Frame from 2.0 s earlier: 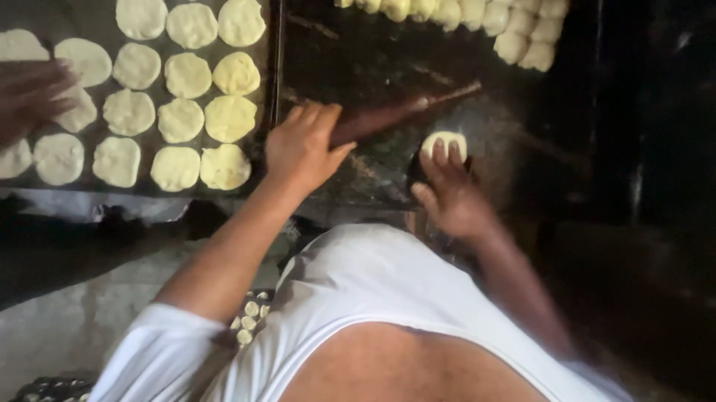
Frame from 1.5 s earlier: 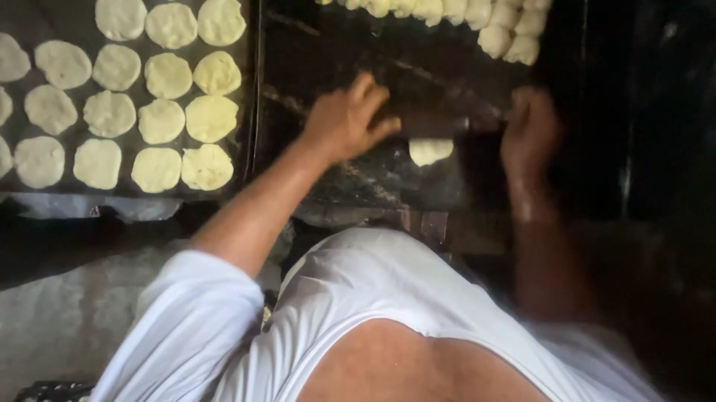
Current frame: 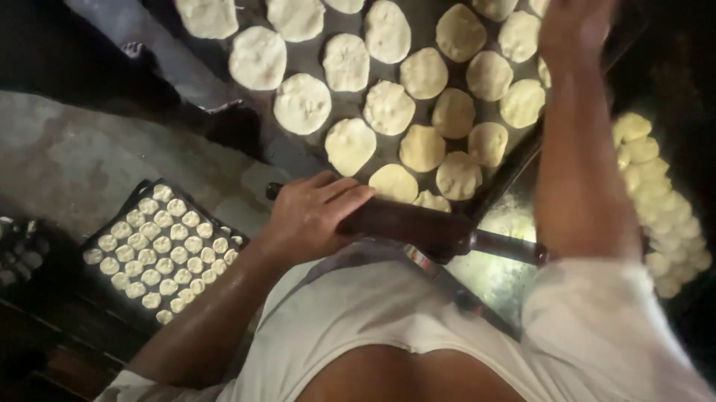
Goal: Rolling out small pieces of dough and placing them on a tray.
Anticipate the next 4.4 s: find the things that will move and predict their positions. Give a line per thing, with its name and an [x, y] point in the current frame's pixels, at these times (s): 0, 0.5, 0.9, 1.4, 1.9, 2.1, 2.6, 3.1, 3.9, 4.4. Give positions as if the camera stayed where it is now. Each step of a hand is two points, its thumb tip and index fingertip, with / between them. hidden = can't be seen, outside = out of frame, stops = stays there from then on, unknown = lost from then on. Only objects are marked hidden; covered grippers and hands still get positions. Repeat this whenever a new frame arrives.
dark wooden rolling pin: [405, 223] [443, 253] [478, 250] [486, 244] [485, 259] [464, 281] [420, 285] [361, 233] [409, 257] [471, 240]
small dough piece: hidden [660, 253] [572, 296] [514, 292] [502, 279] [502, 279] [501, 311] [414, 22] hidden hidden
small dough piece: hidden hidden hidden hidden hidden hidden hidden hidden [584, 240] [486, 278]
left hand: [358, 238]/[367, 191] [397, 251]/[416, 215] [434, 255]/[450, 220] [450, 248]/[473, 216] [463, 258]/[487, 219] [432, 276]/[471, 261] [358, 282]/[380, 244] [308, 252]/[307, 204] [353, 258]/[365, 226] [430, 244]/[455, 214]

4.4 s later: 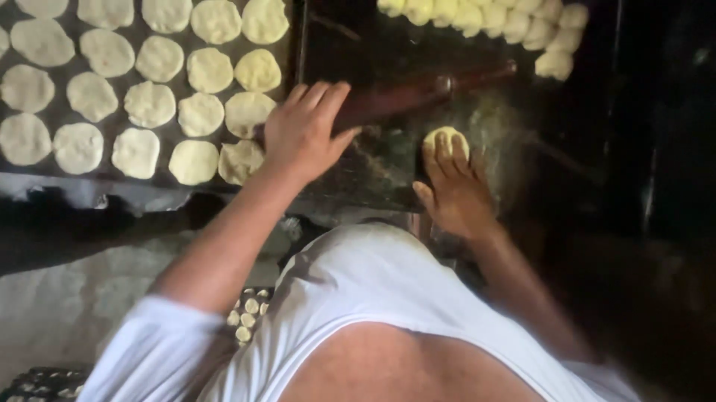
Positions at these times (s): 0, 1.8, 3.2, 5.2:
dark wooden rolling pin: [383, 103] [284, 171] [398, 145] [284, 182]
left hand: [357, 132]/[348, 85] [252, 212]/[228, 165] [362, 172]/[361, 131] [255, 221]/[229, 176]
right hand: [426, 180]/[439, 139] outside [434, 220]/[441, 184] unknown

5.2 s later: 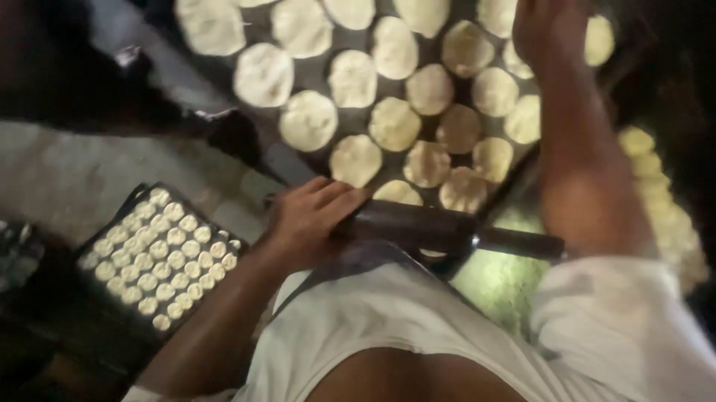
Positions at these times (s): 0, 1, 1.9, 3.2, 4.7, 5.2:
dark wooden rolling pin: [409, 227] [469, 242] [490, 266] [463, 358] [479, 266] [645, 343]
small dough piece: hidden [526, 291] [511, 277] [437, 201] [552, 321] [552, 321]
left hand: [352, 241]/[361, 192] [421, 252]/[438, 211] [470, 257]/[487, 226] [386, 324]/[413, 292] [494, 326]/[513, 270] [404, 254]/[407, 217]

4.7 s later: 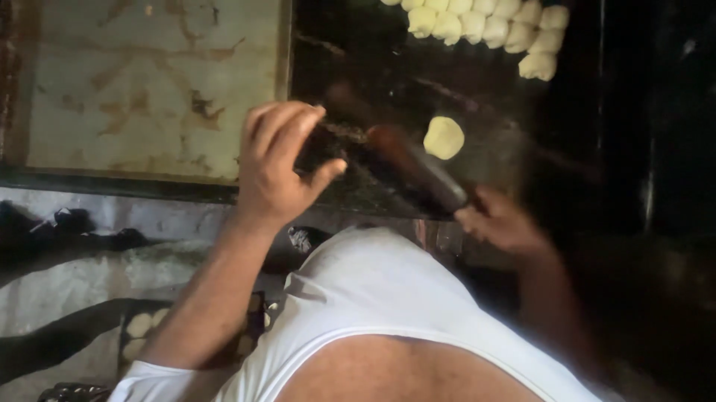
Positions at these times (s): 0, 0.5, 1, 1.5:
dark wooden rolling pin: [412, 165] [623, 129] hidden hidden
left hand: [354, 179]/[327, 123] [313, 188]/[289, 156] [267, 168]/[232, 145] [271, 204]/[239, 186]
right hand: [461, 217]/[458, 209] [622, 211]/[631, 204] [564, 176]/[563, 167] [457, 165]/[447, 153]

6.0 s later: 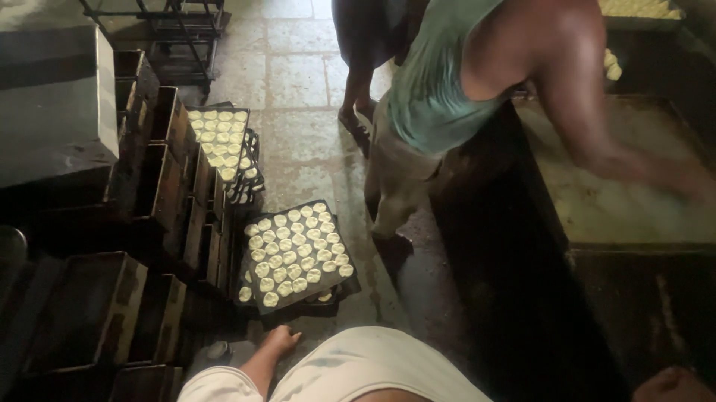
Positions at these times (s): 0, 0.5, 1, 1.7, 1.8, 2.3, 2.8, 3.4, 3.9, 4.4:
left hand: [302, 334]/[293, 334] [298, 321]/[288, 320] [291, 300]/[283, 306] [287, 295]/[276, 299] [288, 299]/[277, 301] [288, 296]/[278, 300] [289, 298]/[279, 302] [297, 292]/[287, 295] [304, 299]/[293, 300] [305, 296]/[296, 299]

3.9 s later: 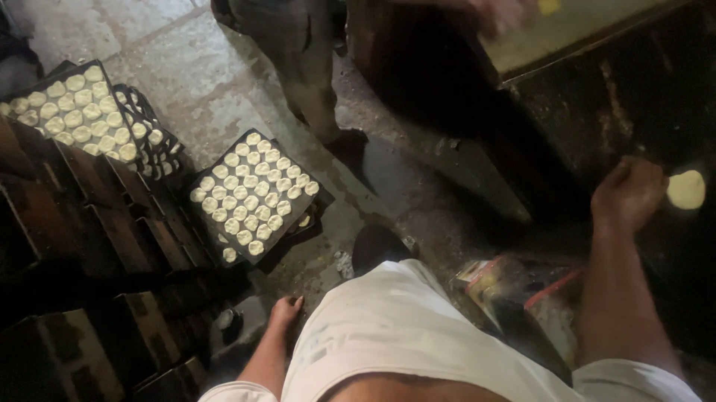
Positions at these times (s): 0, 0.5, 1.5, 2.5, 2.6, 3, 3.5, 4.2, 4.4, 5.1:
right hand: [628, 172]/[623, 168] [623, 170]/[619, 164] [618, 171]/[615, 167] [616, 166]/[618, 163] stops

